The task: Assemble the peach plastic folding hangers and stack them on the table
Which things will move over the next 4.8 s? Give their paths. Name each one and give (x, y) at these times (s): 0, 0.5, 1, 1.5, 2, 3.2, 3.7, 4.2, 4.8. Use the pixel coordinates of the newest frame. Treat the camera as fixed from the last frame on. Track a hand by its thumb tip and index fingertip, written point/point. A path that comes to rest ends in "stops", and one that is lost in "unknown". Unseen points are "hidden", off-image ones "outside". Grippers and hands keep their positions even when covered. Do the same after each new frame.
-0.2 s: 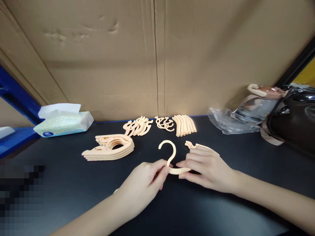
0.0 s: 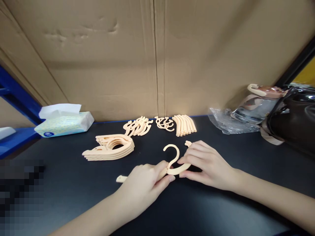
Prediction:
peach hanger arm with hook: (160, 172) (158, 169) (158, 168) (158, 170) (161, 174) (181, 171) (181, 171) (183, 169) (185, 169)
curved peach hanger arm: (187, 165) (178, 150) (177, 149) (175, 148) (176, 150) (178, 145) (176, 151) (178, 152) (182, 151)
left hand: (172, 176)/(162, 182) (168, 169)/(160, 176) (168, 169)/(160, 177) (169, 169)/(162, 176) (171, 176)/(166, 176) (169, 178)/(171, 169) (163, 173)/(168, 173) stops
right hand: (181, 173)/(182, 166) (183, 168)/(178, 156) (180, 170)/(172, 157) (180, 170)/(170, 156) (179, 171)/(172, 161) (192, 154)/(189, 158) (189, 155)/(186, 158) (185, 152)/(182, 154) (192, 142)/(186, 144)

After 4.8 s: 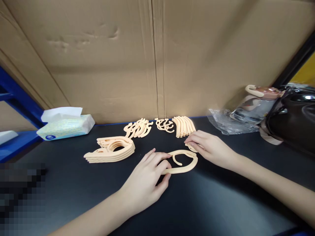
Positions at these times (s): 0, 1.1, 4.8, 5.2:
peach hanger arm with hook: (185, 169) (187, 164) (182, 165) (177, 166)
peach notched hanger end piece: hidden (193, 147) (150, 155) (141, 156)
peach notched hanger end piece: (196, 146) (200, 145) (203, 150) (203, 150)
left hand: (166, 174)/(171, 174) (167, 171)/(179, 165) (153, 149)/(164, 158) (146, 140)/(148, 153)
right hand: (192, 143)/(187, 145) (198, 140)/(200, 144) (195, 160)/(185, 152) (177, 172)/(175, 166)

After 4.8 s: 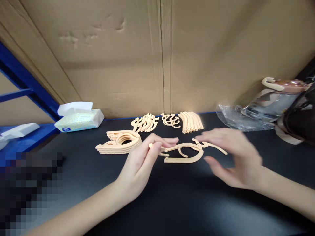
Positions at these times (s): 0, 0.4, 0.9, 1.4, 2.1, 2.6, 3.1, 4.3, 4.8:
peach hanger arm with hook: (190, 160) (184, 160) (182, 163) (184, 159) (189, 164) (189, 165) (188, 166) (184, 170) (184, 171)
curved peach hanger arm: (185, 146) (184, 145) (184, 145) (187, 136) (193, 137) (193, 140) (193, 138) (191, 140) (191, 140)
peach notched hanger end piece: (157, 149) (148, 149) (161, 158) (161, 164) (163, 166) (166, 163) (165, 167) (167, 171) (166, 172)
left hand: (160, 142)/(171, 152) (153, 134)/(155, 147) (166, 146)/(169, 159) (167, 161)/(163, 162) (170, 164)/(158, 177) (169, 165)/(165, 173) (166, 168)/(162, 177) (176, 175)/(164, 177) (176, 174)/(164, 178)
right hand: (203, 155)/(192, 147) (184, 166)/(181, 160) (184, 163)/(185, 166) (188, 161)/(185, 161) (187, 166)/(189, 165) (187, 169)/(187, 167) (189, 170)/(184, 167) (187, 174)/(180, 166) (187, 175)/(180, 166)

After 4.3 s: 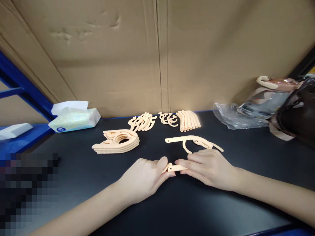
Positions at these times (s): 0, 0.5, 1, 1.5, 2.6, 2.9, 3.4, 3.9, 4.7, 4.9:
left hand: (173, 172)/(161, 175) (173, 172)/(161, 176) (171, 173)/(160, 176) (171, 173)/(160, 176) (171, 174)/(162, 176) (171, 173)/(163, 179) (166, 165)/(161, 171) (171, 175)/(163, 175) stops

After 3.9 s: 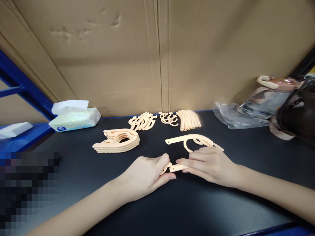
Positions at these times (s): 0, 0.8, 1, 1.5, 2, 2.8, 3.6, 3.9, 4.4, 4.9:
peach hanger arm with hook: (182, 167) (182, 168) (182, 169) (184, 168) (183, 169) (182, 170) (184, 165) (187, 165) (190, 168) (190, 168)
curved peach hanger arm: (188, 137) (186, 138) (187, 140) (187, 141) (186, 142) (185, 140) (180, 141) (180, 146) (184, 143) (186, 140)
right hand: (187, 170)/(178, 162) (186, 170)/(178, 165) (186, 172)/(178, 167) (186, 172)/(178, 168) (185, 172)/(176, 168) (184, 173)/(177, 168) (186, 168)/(180, 162) (188, 155)/(187, 156) (187, 153)/(184, 153) (189, 148)/(184, 150)

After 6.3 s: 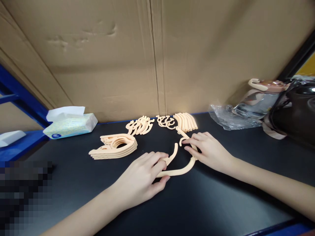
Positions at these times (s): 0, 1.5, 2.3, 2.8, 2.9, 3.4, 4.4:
peach hanger arm with hook: (181, 172) (184, 172) (186, 172) (181, 174) (179, 173) (160, 175) (156, 149)
curved peach hanger arm: (188, 138) (183, 145) (182, 150) (182, 154) (182, 154) (176, 170) (166, 171)
peach notched hanger end piece: (170, 159) hidden (166, 159) (168, 154) (169, 152) (169, 154) (163, 150)
left hand: (166, 175)/(164, 174) (165, 172)/(171, 171) (164, 167)/(172, 165) (165, 166)/(168, 162) (166, 166)/(168, 160) (164, 164)/(167, 167) (169, 175)/(175, 162)
right hand: (187, 147)/(183, 144) (185, 154)/(178, 152) (187, 153)/(180, 150) (187, 153)/(178, 151) (186, 155)/(178, 152) (183, 161)/(176, 156) (194, 141)/(195, 137)

